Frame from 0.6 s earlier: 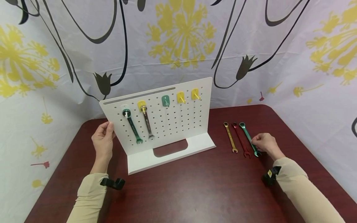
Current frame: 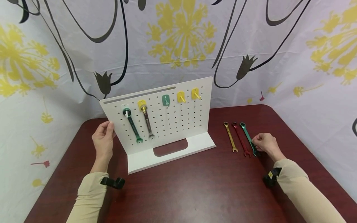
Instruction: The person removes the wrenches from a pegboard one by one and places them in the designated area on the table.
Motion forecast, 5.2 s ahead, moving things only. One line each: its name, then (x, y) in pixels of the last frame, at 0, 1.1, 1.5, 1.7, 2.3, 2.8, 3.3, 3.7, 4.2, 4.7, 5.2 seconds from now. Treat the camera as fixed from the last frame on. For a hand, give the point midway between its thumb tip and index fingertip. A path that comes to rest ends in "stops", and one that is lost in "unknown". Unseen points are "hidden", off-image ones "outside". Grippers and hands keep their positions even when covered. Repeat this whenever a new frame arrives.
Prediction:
right hand: (256, 141) (204, 126) (182, 128) (175, 128) (160, 129) (155, 129) (153, 129) (153, 128) (152, 129) (153, 132) (154, 133)

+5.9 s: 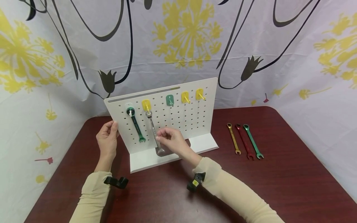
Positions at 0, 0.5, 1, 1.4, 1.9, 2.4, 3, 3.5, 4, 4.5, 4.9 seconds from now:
silver combination wrench: (155, 132) (156, 135) (158, 132) (165, 132) (179, 132) (193, 132) (215, 129) (239, 128) (253, 128) (260, 135) (262, 137)
right hand: (159, 138) (161, 140) (163, 137) (170, 137) (184, 137) (198, 137) (219, 133) (243, 130) (257, 131) (264, 137) (266, 140)

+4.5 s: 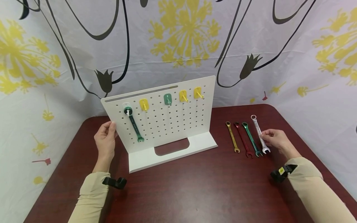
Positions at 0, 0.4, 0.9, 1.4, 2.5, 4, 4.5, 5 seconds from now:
right hand: (263, 135) (265, 138) (265, 139) (265, 140) (266, 139) (202, 127) (175, 129) (155, 132)

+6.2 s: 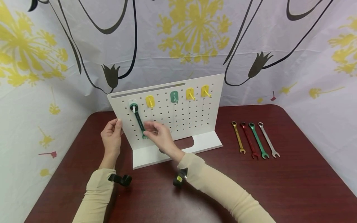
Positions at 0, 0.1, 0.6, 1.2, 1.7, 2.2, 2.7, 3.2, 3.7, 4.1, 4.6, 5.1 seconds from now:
large green ratchet wrench: (139, 121) (139, 121) (138, 122) (136, 123) (138, 126) (140, 129) (143, 135) (144, 137) (142, 136) (147, 138) (162, 142) (181, 142)
right hand: (147, 129) (146, 129) (144, 129) (141, 130) (143, 131) (146, 134) (148, 140) (149, 141) (148, 140) (153, 143) (167, 147) (186, 147)

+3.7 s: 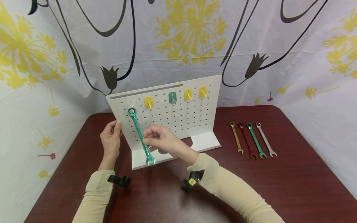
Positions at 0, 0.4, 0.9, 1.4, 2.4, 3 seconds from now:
large green ratchet wrench: (141, 136) (146, 138) (160, 142) (179, 142) (216, 138) (236, 136)
right hand: (146, 141) (151, 143) (166, 147) (184, 147) (220, 142) (240, 140)

